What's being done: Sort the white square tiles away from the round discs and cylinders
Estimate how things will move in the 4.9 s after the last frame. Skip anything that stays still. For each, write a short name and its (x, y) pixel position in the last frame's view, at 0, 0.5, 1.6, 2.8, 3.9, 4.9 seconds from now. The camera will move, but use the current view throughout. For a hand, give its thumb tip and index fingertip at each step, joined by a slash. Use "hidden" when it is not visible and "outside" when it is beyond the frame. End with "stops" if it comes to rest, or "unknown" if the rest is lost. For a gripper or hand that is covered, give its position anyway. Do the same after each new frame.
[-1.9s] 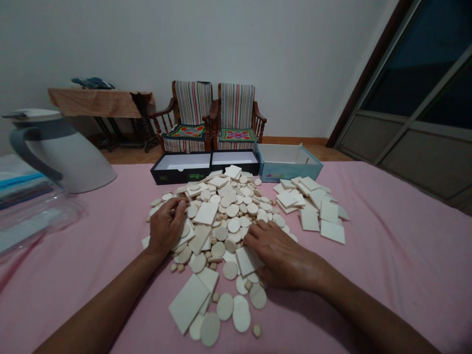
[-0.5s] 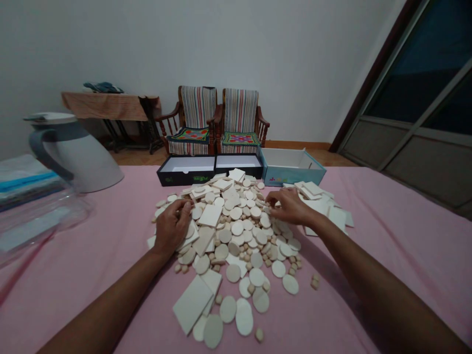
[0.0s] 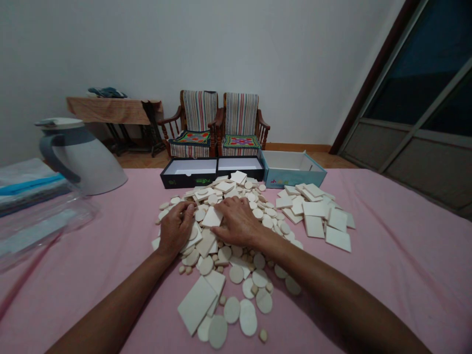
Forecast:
white square tile: (212, 217) (223, 221) (316, 191) hidden hidden hidden
white square tile: (215, 286) (215, 286) (215, 286) (277, 206) hidden hidden
white square tile: (197, 304) (197, 304) (197, 304) (197, 304) hidden (284, 235)
left hand: (193, 206)/(196, 206) (193, 205)/(195, 206) (194, 207)/(196, 206) (194, 207)/(196, 207) (194, 207)/(197, 208) (246, 276)/(252, 260)
right hand: (211, 229)/(215, 212) (261, 209)/(256, 202) (312, 192)/(318, 184) (279, 214)/(277, 200) (219, 311)/(219, 304) (289, 245)/(277, 235)

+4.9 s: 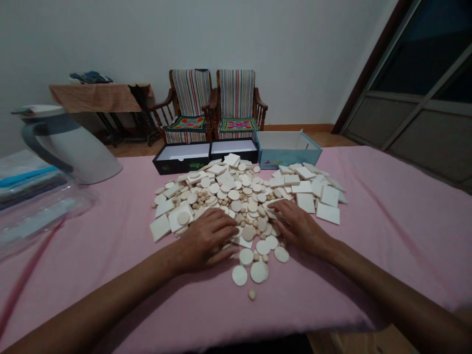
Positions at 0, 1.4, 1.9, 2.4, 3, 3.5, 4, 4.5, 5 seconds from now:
white square tile: (271, 211) (279, 217) (280, 215) (281, 213) hidden hidden hidden hidden hidden
white square tile: hidden hidden hidden hidden hidden hidden (195, 224) (257, 183) hidden
left hand: (235, 248)/(240, 235) (247, 259)/(250, 252) (233, 202)/(235, 197) (200, 205)/(202, 200) (214, 227)/(218, 213) (196, 207)/(203, 199) (176, 193)/(182, 193) (181, 194)/(185, 195) (181, 195)/(185, 196)
right hand: (277, 221)/(266, 212) (264, 251)/(258, 249) (262, 205)/(256, 197) (284, 222)/(277, 206) (276, 226)/(275, 197) (253, 217)/(246, 198) (195, 237)/(194, 219) (261, 193)/(259, 181) (286, 190)/(279, 184)

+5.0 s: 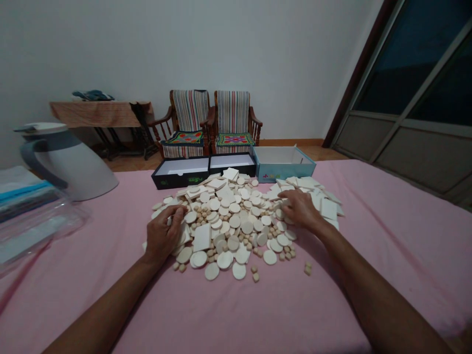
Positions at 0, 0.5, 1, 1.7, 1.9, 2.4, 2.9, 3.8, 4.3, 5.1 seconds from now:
right hand: (286, 204)/(278, 197) (271, 213)/(263, 203) (254, 222)/(238, 206) (275, 215)/(266, 211) (275, 204)/(271, 204) (260, 201)/(259, 195) (261, 203)/(257, 201) (276, 218)/(272, 218) (277, 205)/(277, 203) (273, 201)/(274, 197)

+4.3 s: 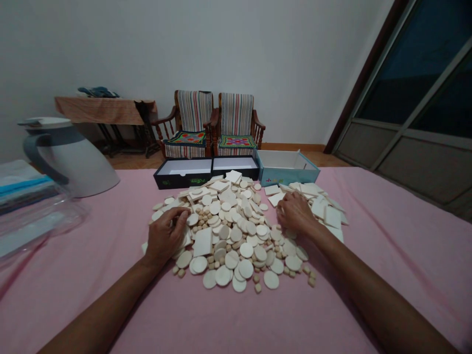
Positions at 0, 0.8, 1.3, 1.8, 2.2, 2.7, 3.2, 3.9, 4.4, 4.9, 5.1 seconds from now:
white square tile: hidden hidden hidden hidden hidden (234, 177) (231, 175) (307, 181) hidden hidden hidden
white square tile: hidden hidden hidden hidden hidden hidden hidden (234, 176) (234, 176) (235, 178) (269, 181)
right hand: (280, 211)/(280, 209) (277, 206)/(278, 202) (291, 223)/(288, 225) (282, 215)/(274, 209) (287, 212)/(283, 200) (294, 199)/(292, 192) (236, 184)/(237, 172) (304, 191)/(309, 180) (263, 192)/(261, 185) (240, 186)/(242, 178) (272, 189)/(273, 180)

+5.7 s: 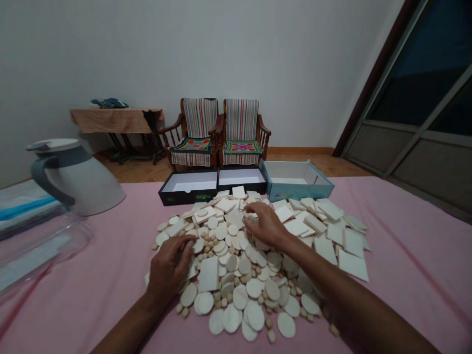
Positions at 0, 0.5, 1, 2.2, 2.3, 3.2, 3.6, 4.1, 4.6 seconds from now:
white square tile: (251, 218) (284, 204) hidden hidden hidden hidden hidden hidden hidden
white square tile: hidden hidden (191, 236) (229, 230) (231, 231) (311, 213) hidden hidden hidden
white square tile: hidden hidden hidden hidden hidden hidden hidden (266, 221) (318, 204)
left hand: (192, 245)/(194, 240) (194, 245)/(195, 240) (193, 239)/(194, 232) (222, 233)/(223, 233) (227, 231)/(223, 238) (238, 270)/(242, 261) outside/(234, 329) (213, 309)/(227, 276) (211, 309)/(224, 270)
right hand: (248, 219)/(246, 212) (288, 202)/(288, 199) (308, 226)/(302, 224) (291, 250)/(285, 251) (291, 251)/(284, 251) (311, 221)/(312, 206) (283, 233)/(279, 227) (274, 231)/(273, 231) (324, 206)/(325, 204)

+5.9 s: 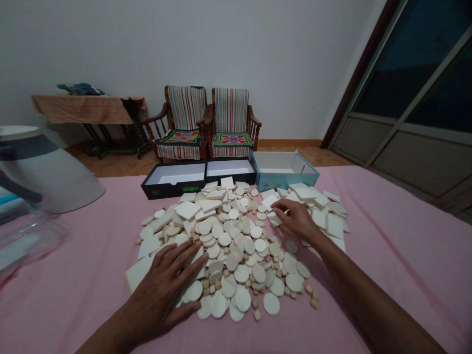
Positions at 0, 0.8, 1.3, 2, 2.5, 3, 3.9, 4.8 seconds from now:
white square tile: (195, 265) (195, 265) (195, 265) (195, 265) (195, 265) (190, 265) (287, 216) hidden
right hand: (278, 209)/(273, 209) (254, 225)/(252, 220) (314, 187)/(317, 188) (248, 285)/(245, 228) (213, 263)/(203, 235) (196, 283)/(189, 253) (280, 217)/(280, 204) (262, 211)/(263, 200)

